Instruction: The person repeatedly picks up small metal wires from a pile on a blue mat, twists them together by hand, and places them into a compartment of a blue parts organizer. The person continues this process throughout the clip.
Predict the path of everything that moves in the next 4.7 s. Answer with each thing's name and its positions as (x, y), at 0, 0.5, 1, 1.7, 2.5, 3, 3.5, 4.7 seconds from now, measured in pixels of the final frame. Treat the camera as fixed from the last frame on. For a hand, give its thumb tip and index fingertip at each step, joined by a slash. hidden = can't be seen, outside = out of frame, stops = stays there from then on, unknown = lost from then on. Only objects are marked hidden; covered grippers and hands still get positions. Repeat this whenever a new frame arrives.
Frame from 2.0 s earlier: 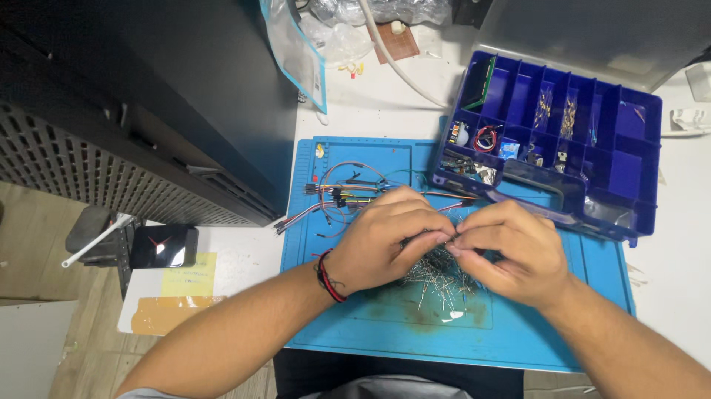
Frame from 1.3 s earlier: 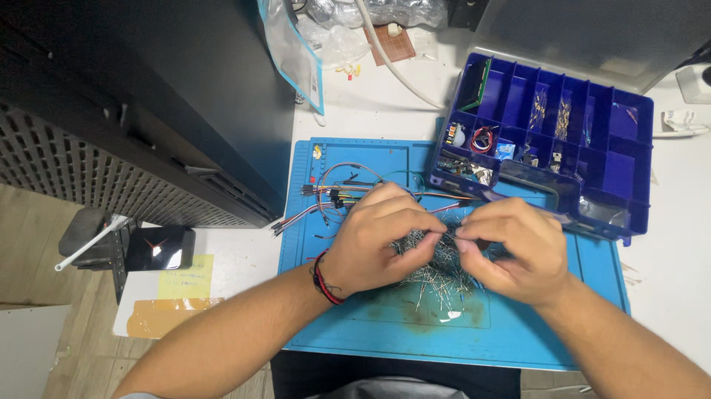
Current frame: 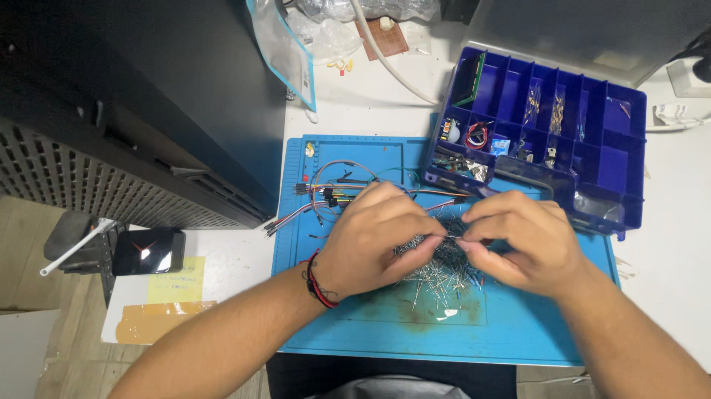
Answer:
left hand: (438, 236)/(444, 231) (441, 241)/(441, 237) (444, 245)/(438, 238) (443, 244)/(438, 241) (443, 237)/(443, 235) (435, 233)/(428, 230) (438, 230)/(442, 224) (436, 229)/(442, 223)
right hand: (462, 236)/(467, 239) (459, 243)/(464, 243) (466, 240)/(471, 240) (465, 242)/(476, 240) (458, 236)/(466, 241) (451, 235)/(458, 234) (443, 239)/(450, 233) (455, 229)/(456, 230)

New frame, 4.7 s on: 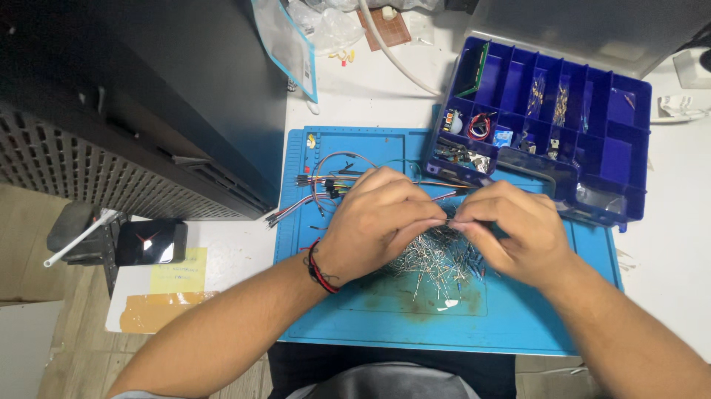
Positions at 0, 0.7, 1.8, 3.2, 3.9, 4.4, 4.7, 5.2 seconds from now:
left hand: (437, 218)/(443, 213) (438, 217)/(442, 214) (437, 224)/(435, 220) (440, 225)/(442, 220) (438, 223)/(435, 224) (438, 229)/(438, 227) (438, 227)/(438, 226) (442, 218)/(445, 215)
right hand: (456, 219)/(457, 220) (451, 222)/(450, 226) (455, 218)/(451, 221) (447, 223)/(448, 222) (448, 224)/(448, 222) (453, 222)/(448, 223) (466, 217)/(460, 220) (456, 223)/(464, 188)

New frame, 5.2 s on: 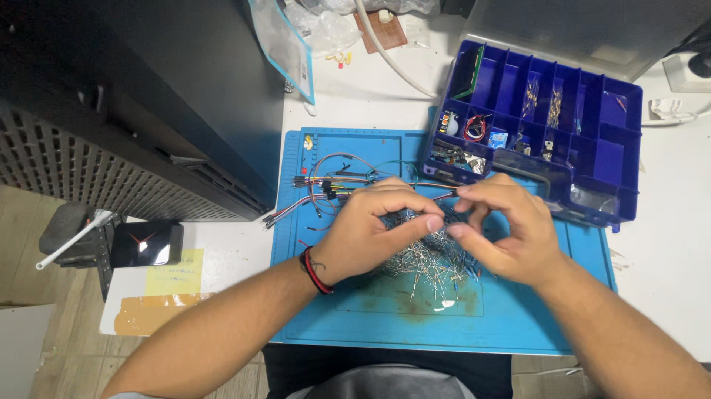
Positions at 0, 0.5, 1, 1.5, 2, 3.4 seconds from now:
small blue resistor with thin wire leads: (447, 221) (444, 216) (446, 219) (445, 224) (492, 183) hidden
left hand: (438, 220)/(442, 217) (436, 213)/(444, 212) (439, 219)/(444, 215) (441, 223)/(446, 220) (442, 224)/(451, 208) (368, 372)/(336, 323)
right hand: (452, 225)/(460, 191) (443, 228)/(455, 205) (450, 218)/(454, 204) (445, 221)/(440, 210) (493, 182)/(497, 182) (345, 391)/(343, 338)

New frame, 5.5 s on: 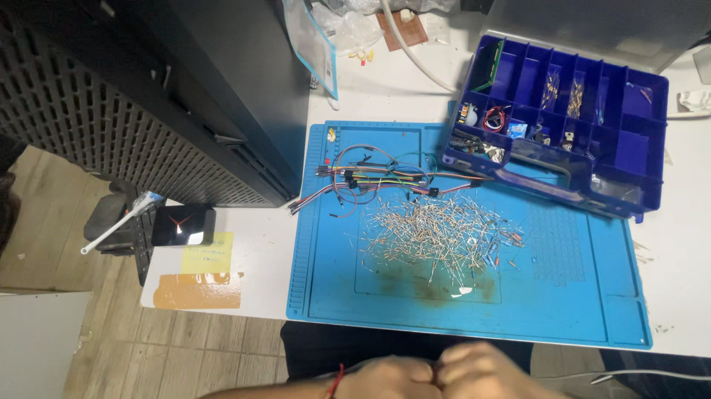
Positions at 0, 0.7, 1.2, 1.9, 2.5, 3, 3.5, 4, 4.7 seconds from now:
left hand: (422, 393)/outside (413, 169)/(429, 176) (452, 196)/(459, 189) (455, 196)/(456, 191) (453, 199)/(458, 191) (452, 193)/(458, 191) stops
right hand: outside/(477, 398) (436, 241)/(442, 231) (463, 201)/(463, 196) (453, 209)/(466, 194) (465, 194)/(464, 195) (464, 195)/(466, 194) (465, 196)/(468, 195) (465, 193)/(467, 191) (466, 195)/(467, 189)

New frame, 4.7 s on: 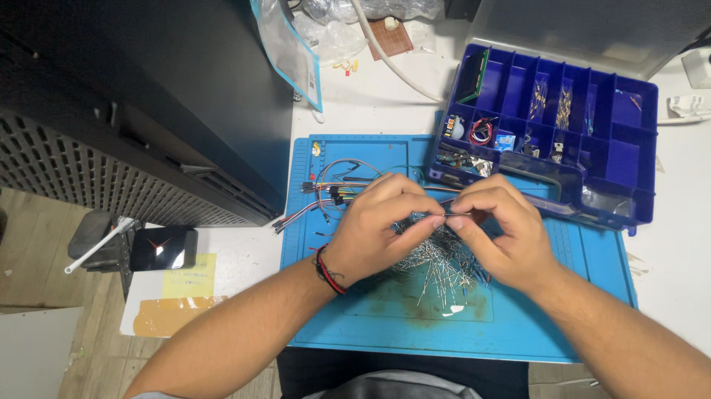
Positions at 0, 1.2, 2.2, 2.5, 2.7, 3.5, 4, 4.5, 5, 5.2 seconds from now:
small blue resistor with thin wire leads: (448, 214) (448, 204) (447, 211) (444, 215) (444, 216) (449, 225) (448, 230) (449, 219) stops
right hand: (452, 216)/(454, 209) (463, 219)/(469, 202) (453, 211)/(453, 206) (452, 214)/(448, 211) (450, 218)/(451, 212) (448, 226)/(454, 223) (448, 229)/(450, 227) (453, 219)/(457, 216) stops

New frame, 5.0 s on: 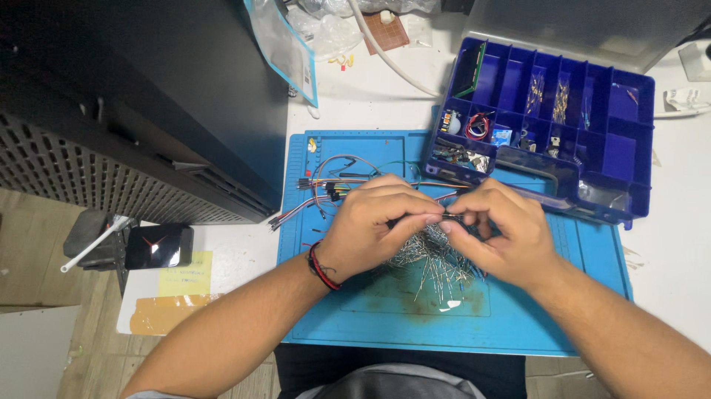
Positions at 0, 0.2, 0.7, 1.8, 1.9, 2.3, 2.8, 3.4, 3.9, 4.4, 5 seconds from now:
small blue resistor with thin wire leads: (448, 215) (445, 216) (445, 218) (447, 214) (447, 214) (446, 214) (446, 216) (447, 211) (448, 211) (580, 91) hidden
left hand: (436, 214)/(443, 213) (438, 215)/(446, 211) (439, 220)/(448, 216) (436, 213)/(444, 210) (437, 213)/(445, 210) (439, 214)/(441, 200) (439, 214)/(445, 213) (435, 210)/(440, 209) (433, 208)/(436, 206) (432, 211)/(431, 171) (346, 155)/(359, 146)
right hand: (444, 218)/(451, 210) (447, 217)/(451, 213) (446, 218)/(450, 217) (447, 214)/(454, 208) (449, 214)/(455, 211) (450, 214)/(455, 213) (450, 215)/(454, 212) (453, 213)/(460, 210) (453, 214)/(465, 216) (587, 112)/(601, 126) (425, 241)/(433, 221)

